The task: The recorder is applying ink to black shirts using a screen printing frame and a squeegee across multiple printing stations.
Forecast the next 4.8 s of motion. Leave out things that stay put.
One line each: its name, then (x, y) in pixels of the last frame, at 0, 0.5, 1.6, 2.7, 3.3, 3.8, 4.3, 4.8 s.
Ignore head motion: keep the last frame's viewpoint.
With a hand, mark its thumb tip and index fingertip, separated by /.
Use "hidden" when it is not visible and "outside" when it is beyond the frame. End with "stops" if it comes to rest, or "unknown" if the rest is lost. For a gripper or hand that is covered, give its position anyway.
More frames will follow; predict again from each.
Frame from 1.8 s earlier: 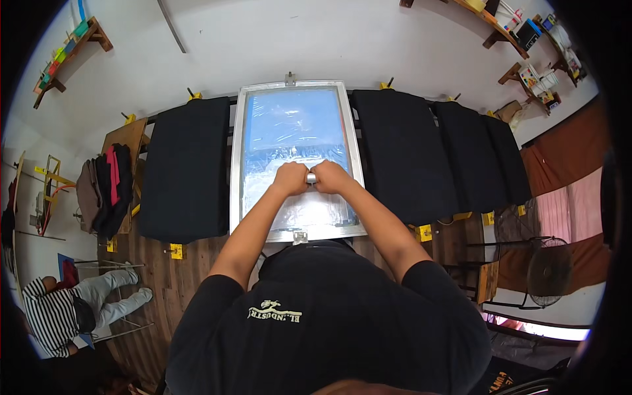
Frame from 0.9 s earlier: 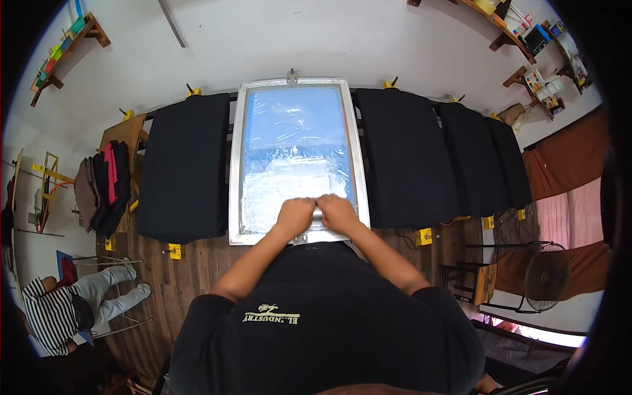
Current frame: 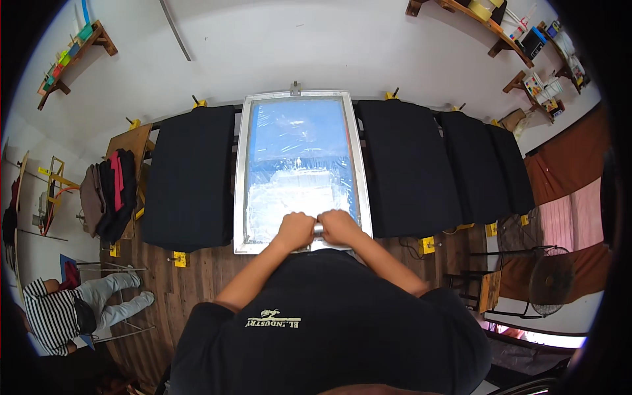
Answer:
metal-handled squeegee: (318, 228) (318, 216) (319, 220) (317, 207) (317, 215) (317, 190) (317, 230) (318, 226)
left hand: (309, 231)/(308, 230) (311, 216)/(311, 214) (312, 228)/(308, 224) (309, 211)/(306, 210) (311, 217)/(311, 216) (311, 195)/(309, 193) (309, 230)/(307, 230) (310, 225)/(312, 223)
right hand: (326, 231)/(325, 226) (325, 219)/(322, 210) (325, 227)/(326, 222) (322, 213)/(322, 206) (324, 219)/(322, 212) (325, 197)/(324, 192) (322, 234)/(325, 227) (324, 226)/(321, 220)

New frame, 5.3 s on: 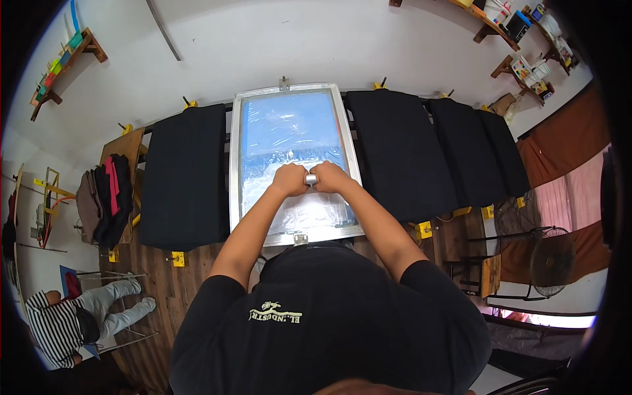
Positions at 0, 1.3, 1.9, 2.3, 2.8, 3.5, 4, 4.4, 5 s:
metal-handled squeegee: (311, 179) (312, 186) (312, 209) (313, 221) (311, 180) (313, 214) (316, 236) (319, 231) (319, 231)
left hand: (303, 185)/(302, 185) (304, 189)/(303, 186) (303, 215)/(301, 212) (305, 222)/(306, 216) (301, 183)/(302, 182) (303, 220)/(301, 219) (314, 250)/(309, 229) (242, 210)/(245, 206) (237, 223)/(230, 212)
right hand: (317, 188)/(316, 182) (320, 188)/(316, 183) (320, 217)/(318, 211) (322, 222)/(315, 212) (319, 184)/(317, 179) (321, 220)/(320, 215) (320, 248)/(317, 228) (359, 203)/(348, 201) (372, 205)/(372, 199)

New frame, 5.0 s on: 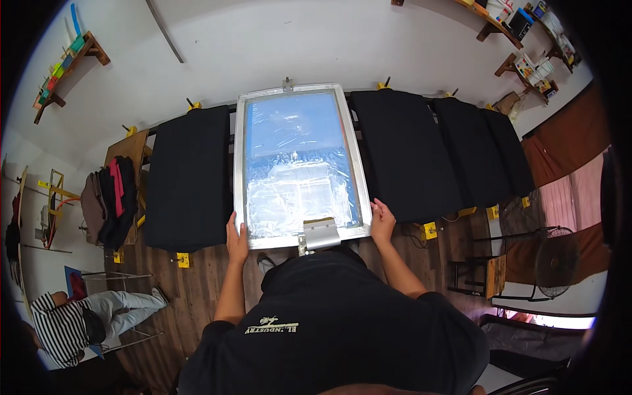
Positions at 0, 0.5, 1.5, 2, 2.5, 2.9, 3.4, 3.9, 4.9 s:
left hand: (242, 223)/(234, 213) (240, 221)/(235, 212) (226, 212)/(230, 212) (225, 212)/(229, 212) (223, 213)/(231, 214) (222, 214)/(230, 214) (228, 216)/(237, 219) (219, 213)/(246, 214) (218, 214)/(246, 214)
right hand: (377, 204)/(377, 198) (365, 200)/(360, 202) (373, 194)/(363, 198) (371, 194)/(362, 200) (371, 194)/(362, 201) (372, 193)/(363, 200) (374, 196)/(361, 203) (385, 190)/(356, 199) (386, 192)/(358, 200)

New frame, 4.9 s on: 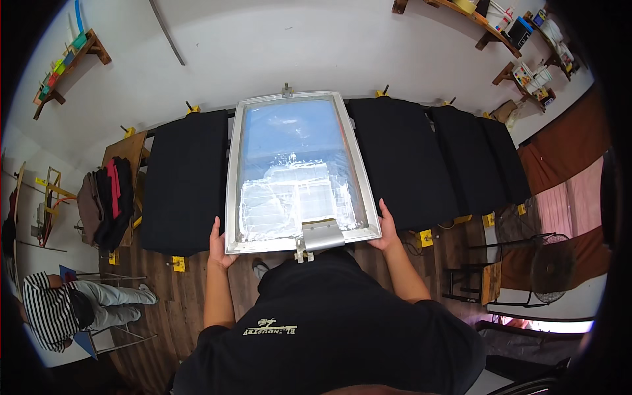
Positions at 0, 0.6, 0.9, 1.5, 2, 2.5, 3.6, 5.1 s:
metal-handled squeegee: (322, 235) (322, 235) (322, 235) (322, 235) (322, 235) (322, 235) (316, 239) (315, 215)
left hand: (215, 217)/(244, 219) (218, 215)/(244, 218) (227, 219)/(240, 222) (234, 222)/(242, 230) (237, 223)/(237, 235) (236, 223)/(236, 235) (306, 256)/(309, 240) (311, 221)/(304, 215)
right hand: (383, 199)/(355, 207) (377, 200)/(357, 204) (377, 201)/(356, 204) (365, 209)/(360, 215) (359, 212)/(367, 221) (359, 214)/(368, 221) (335, 250)/(321, 235) (323, 223)/(323, 217)

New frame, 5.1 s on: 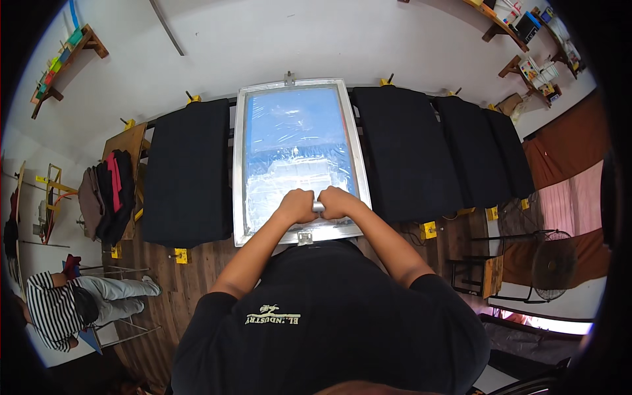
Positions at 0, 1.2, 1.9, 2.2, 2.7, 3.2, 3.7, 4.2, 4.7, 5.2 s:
metal-handled squeegee: (318, 206) (318, 219) (318, 195) (318, 207) (315, 178) (318, 202) (317, 192) (318, 187) (318, 218) (317, 210)
left hand: (314, 212)/(307, 205) (309, 220)/(309, 216) (310, 198)/(309, 196) (311, 209)/(312, 205) (307, 184)/(306, 181) (308, 206)/(306, 204) (308, 197)/(307, 195) (309, 190)/(308, 189) (309, 223)/(307, 220) (310, 210)/(309, 208)
right hand: (326, 215)/(327, 208) (326, 219)/(319, 212) (326, 198)/(322, 193) (327, 207)/(320, 202) (323, 185)/(319, 179) (325, 207)/(322, 201) (325, 196)/(321, 191) (325, 191)/(321, 184) (326, 224)/(324, 216) (326, 212)/(321, 205)

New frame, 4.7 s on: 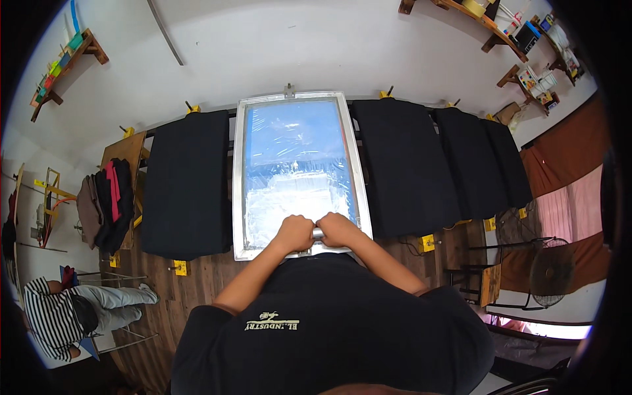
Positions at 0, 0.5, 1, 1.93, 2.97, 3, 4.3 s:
metal-handled squeegee: (317, 232) (316, 224) (315, 194) (317, 228) (317, 209) (317, 205) (319, 221)
left hand: (309, 237)/(307, 234) (309, 224)/(309, 222) (307, 197)/(306, 195) (308, 228)/(308, 225) (307, 216)/(307, 212) (306, 211)/(306, 206) (309, 226)/(306, 224)
right hand: (325, 237)/(323, 230) (325, 226)/(321, 219) (323, 199)/(320, 194) (325, 229)/(321, 222) (325, 216)/(322, 210) (325, 212)/(321, 205) (326, 228)/(324, 221)

